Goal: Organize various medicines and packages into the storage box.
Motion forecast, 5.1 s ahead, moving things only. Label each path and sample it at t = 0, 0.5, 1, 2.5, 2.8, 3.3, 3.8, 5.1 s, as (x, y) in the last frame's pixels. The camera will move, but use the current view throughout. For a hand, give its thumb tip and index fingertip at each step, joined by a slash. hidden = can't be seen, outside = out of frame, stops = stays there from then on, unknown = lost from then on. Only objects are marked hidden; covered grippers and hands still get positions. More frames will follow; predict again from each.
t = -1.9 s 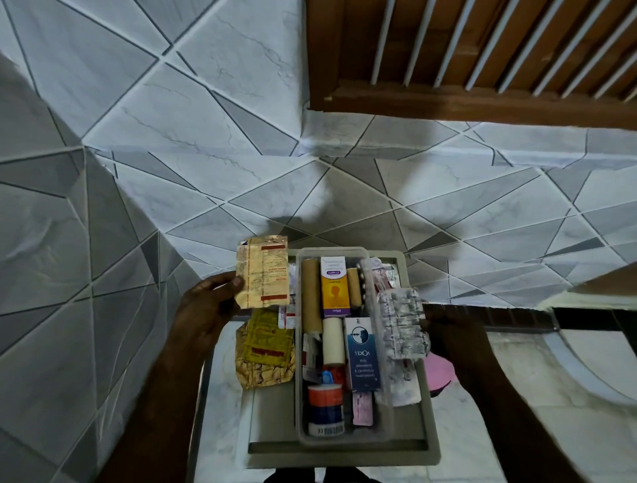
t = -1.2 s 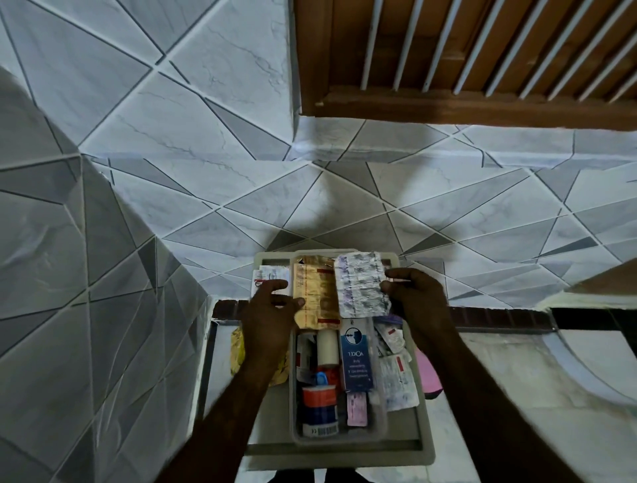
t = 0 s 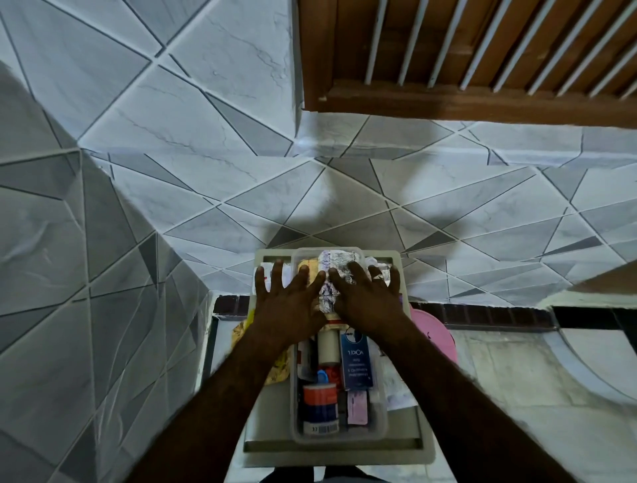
pale orange foil strip: (310, 273) (314, 315) stops
silver strip with purple print: (336, 271) (343, 285) stops
yellow medicine strip: (255, 345) (255, 345) (266, 345) (255, 353) (247, 356) (277, 345) (284, 354) (323, 359)
white strip with thin red stripe: (397, 388) (397, 388) (398, 383) (391, 340) (359, 354) (371, 342) (326, 364) (359, 332)
left hand: (330, 319)/(319, 283) (267, 288)/(261, 272) (257, 343)/(241, 328) (235, 341)/(237, 340) (225, 343)/(229, 345) (251, 333)/(255, 334) (257, 343)/(259, 344) (307, 357)/(300, 346)
right hand: (331, 299)/(333, 267) (388, 293)/(384, 282) (389, 377)/(412, 355) (407, 322)/(404, 316) (375, 338)/(372, 332) (387, 329)/(387, 323) (332, 348)/(336, 342) (342, 352)/(344, 352)

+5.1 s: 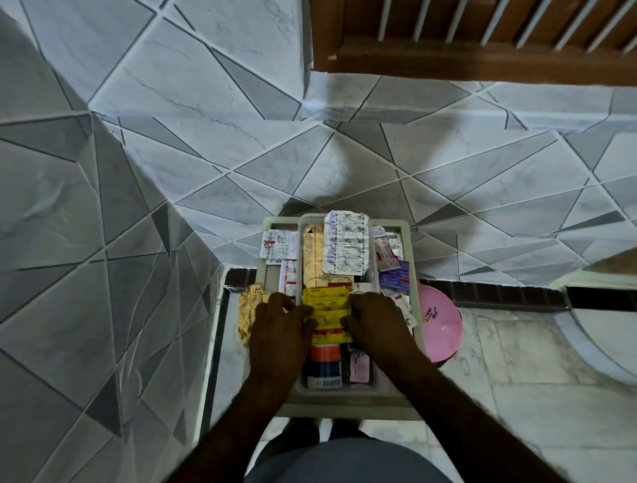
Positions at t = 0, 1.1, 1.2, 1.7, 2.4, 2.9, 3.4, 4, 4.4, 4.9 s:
crinkled gold foil strip: (251, 311) (265, 319) (265, 319) (261, 324) (241, 312) (305, 291) (326, 244) (332, 249) (343, 248) (336, 251)
pink medicine strip: (385, 253) (384, 252) (384, 251) (384, 248) (393, 248) (378, 263) (369, 259) (363, 276) (362, 297) (361, 300)
left hand: (312, 317)/(306, 307) (246, 321)/(246, 316) (242, 323)/(244, 315) (235, 328)/(239, 318) (212, 319)/(218, 306) (276, 296)/(278, 285) (311, 244)/(305, 235) (310, 252)/(307, 236) (339, 260)/(329, 233) (347, 274)/(342, 239)
right hand: (346, 314)/(348, 314) (388, 257)/(397, 254) (387, 259)/(396, 255) (377, 262)/(397, 265) (399, 258)/(406, 267) (386, 279)/(391, 286) (377, 268)/(382, 277) (371, 290)/(378, 292) (361, 302)/(380, 285) (353, 308)/(361, 276)

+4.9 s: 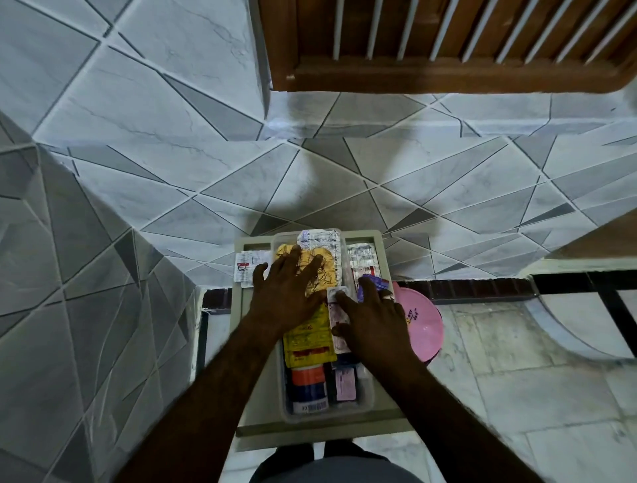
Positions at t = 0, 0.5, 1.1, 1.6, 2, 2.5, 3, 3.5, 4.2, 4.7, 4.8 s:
white strip with red logo: (251, 266) (257, 263) (262, 260) (247, 268) (230, 277) (300, 347) (306, 340) (314, 341) (311, 332) stops
purple blister strip: (376, 286) (372, 286) (366, 284) (370, 292) (381, 283) (351, 379) (343, 381) (342, 387) (343, 383) stops
narrow silver medicine strip: (374, 323) (374, 323) (374, 323) (374, 323) (374, 323) (374, 323) (374, 323) (374, 323) (370, 314) (371, 310) (372, 308)
left hand: (324, 292)/(316, 256) (293, 254)/(290, 236) (270, 278)/(252, 249) (261, 287)/(239, 277) (253, 294)/(234, 278) (311, 376)/(288, 324) (315, 370)/(283, 328) (327, 368)/(294, 339) (303, 334)/(284, 314) (247, 335)/(243, 327) (240, 321)/(236, 316)
right hand: (333, 326)/(338, 292) (356, 293)/(363, 279) (364, 299)/(378, 279) (378, 291)/(382, 287) (396, 277)/(395, 274) (360, 364)/(358, 355) (350, 359)/(345, 357) (345, 375)/(338, 364) (374, 312)/(384, 305) (375, 311)/(381, 315) (377, 312)/(382, 313)

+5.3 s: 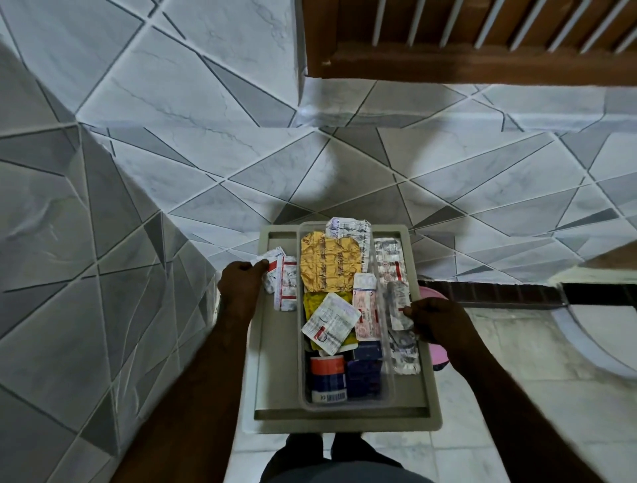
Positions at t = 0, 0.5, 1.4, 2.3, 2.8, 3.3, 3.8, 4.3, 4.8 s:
silver strip with wide red band: (272, 266) (251, 272) (250, 274) (350, 370) (364, 371) stops
narrow silver medicine strip: (400, 305) (401, 295) (374, 312) hidden hidden hidden hidden hidden hidden
long white and red strip: (286, 283) (286, 283) (286, 283) (286, 283) (286, 283) (286, 283) (286, 277) (262, 309) (326, 366)
ten-tablet silver blister pack: (403, 340) (403, 340) (403, 340) (403, 340) (402, 322) (393, 305) (399, 321) (390, 298) (348, 308)
left hand: (268, 257)/(257, 267) (235, 274)/(236, 272) (224, 274)/(229, 271) (338, 361)/(327, 343) (361, 366)/(352, 336) (273, 300)/(274, 301) (290, 284)/(276, 292) (254, 318)/(261, 316) (317, 371)/(311, 368)
right hand: (404, 311)/(407, 313) (409, 301)/(408, 302) (386, 320)/(386, 319) (366, 361)/(366, 351) (417, 317)/(421, 317) (382, 325)/(401, 302) (394, 314)/(402, 316) (403, 295)/(402, 293) (363, 305)/(365, 300)

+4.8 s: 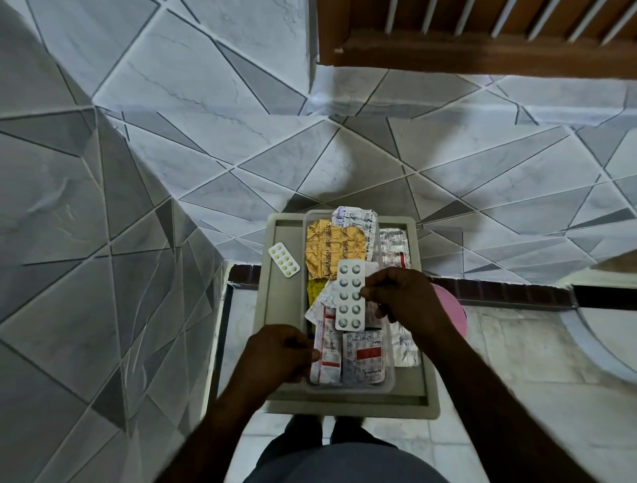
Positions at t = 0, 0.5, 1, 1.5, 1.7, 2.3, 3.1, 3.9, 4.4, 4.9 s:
ten-tablet silver blister pack: (350, 295) (324, 304) (320, 309) stops
small blister of yellow pills: (284, 259) (284, 259) (284, 259) (292, 245) (290, 248) (288, 261) (284, 267) (312, 281) (311, 275) hidden
silver strip with two red stripes: (394, 250) (394, 250) (394, 250) (398, 245) (396, 247) (393, 245) (396, 251) (347, 255) (332, 256) (328, 251)
left hand: (318, 354)/(312, 351) (309, 344)/(302, 347) (280, 282)/(278, 286) (294, 261)/(274, 245) (294, 261)/(274, 246) (282, 260)/(275, 253) (276, 266)/(275, 256) (305, 270)/(307, 260) (323, 280)/(315, 258) (351, 303)/(335, 268)
right hand: (365, 292)/(367, 288) (337, 306)/(342, 297) (397, 267)/(397, 268) (380, 269)/(414, 257) (386, 274)/(418, 259) (379, 272)/(414, 257) (417, 271)/(421, 258) (373, 267)/(373, 261) (348, 275)/(349, 271) (338, 257)/(341, 220)

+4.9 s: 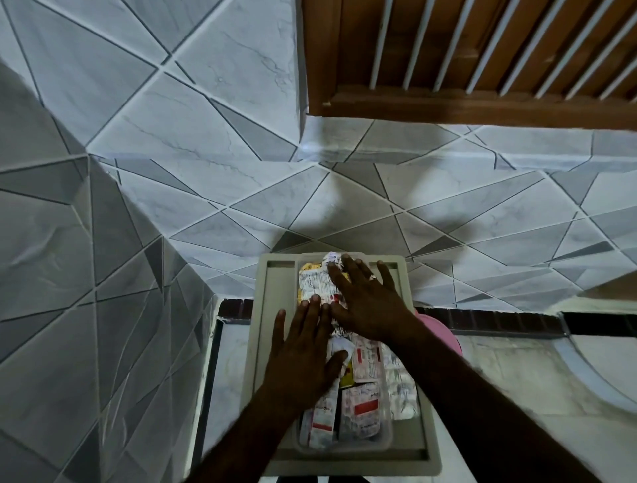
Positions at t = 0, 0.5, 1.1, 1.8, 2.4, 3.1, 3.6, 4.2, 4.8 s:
large silver blister strip: (401, 386) (401, 386) (401, 386) (401, 391) (403, 328) (335, 366) (334, 355) (339, 371) (339, 371)
left hand: (346, 351)/(328, 312) (348, 355)/(329, 315) (350, 356)/(329, 303) (342, 357)/(322, 303) (304, 348)/(290, 315) (334, 362)/(317, 325) (335, 362)/(320, 325) (317, 357)/(299, 313) (302, 359)/(304, 353)
right hand: (330, 303)/(333, 264) (325, 307)/(331, 260) (389, 314)/(391, 284) (397, 361)/(397, 348) (414, 293)/(411, 284) (342, 359)/(349, 326) (338, 363)/(345, 324) (385, 344)/(395, 313) (378, 370)/(374, 373)

